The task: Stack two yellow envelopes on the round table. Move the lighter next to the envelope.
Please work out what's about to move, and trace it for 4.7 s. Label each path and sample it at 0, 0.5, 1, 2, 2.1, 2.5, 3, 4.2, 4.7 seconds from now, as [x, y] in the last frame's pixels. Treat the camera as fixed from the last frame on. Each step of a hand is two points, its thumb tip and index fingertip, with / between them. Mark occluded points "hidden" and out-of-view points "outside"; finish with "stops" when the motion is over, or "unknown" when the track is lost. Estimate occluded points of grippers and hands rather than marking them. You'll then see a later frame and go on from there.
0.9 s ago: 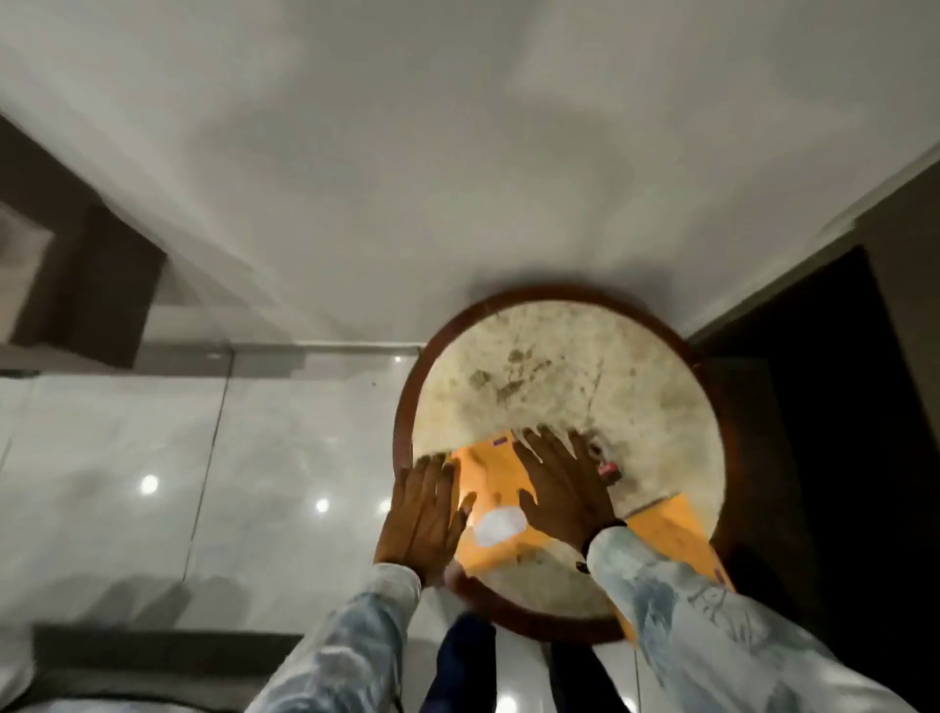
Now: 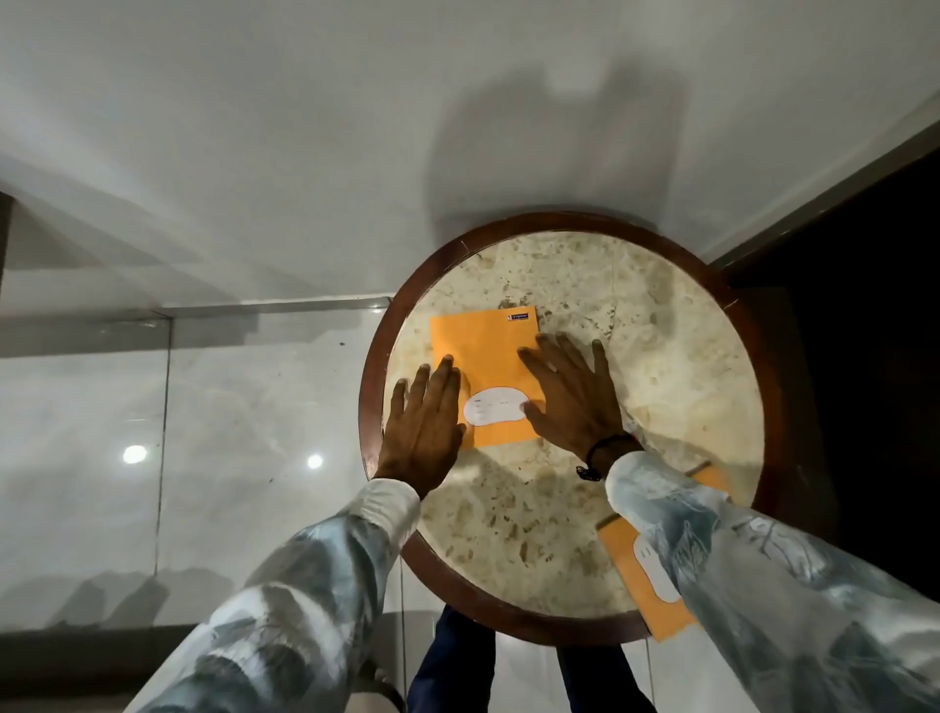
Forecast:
yellow envelope with white label: [679, 550] [700, 556] [691, 503] [498, 379] [492, 367] [497, 345] [506, 359] stops
small red and black lighter: [626, 436] [626, 436] [626, 436] hidden hidden hidden hidden [649, 367] [652, 355]
right hand: [525, 407]/[527, 353] [714, 580]/[721, 576] [709, 519]/[737, 531] [524, 379]/[535, 375] [523, 370]/[531, 353] [528, 355]/[549, 357] [543, 373]/[565, 374] [630, 380]/[656, 375] [663, 344]/[686, 343]

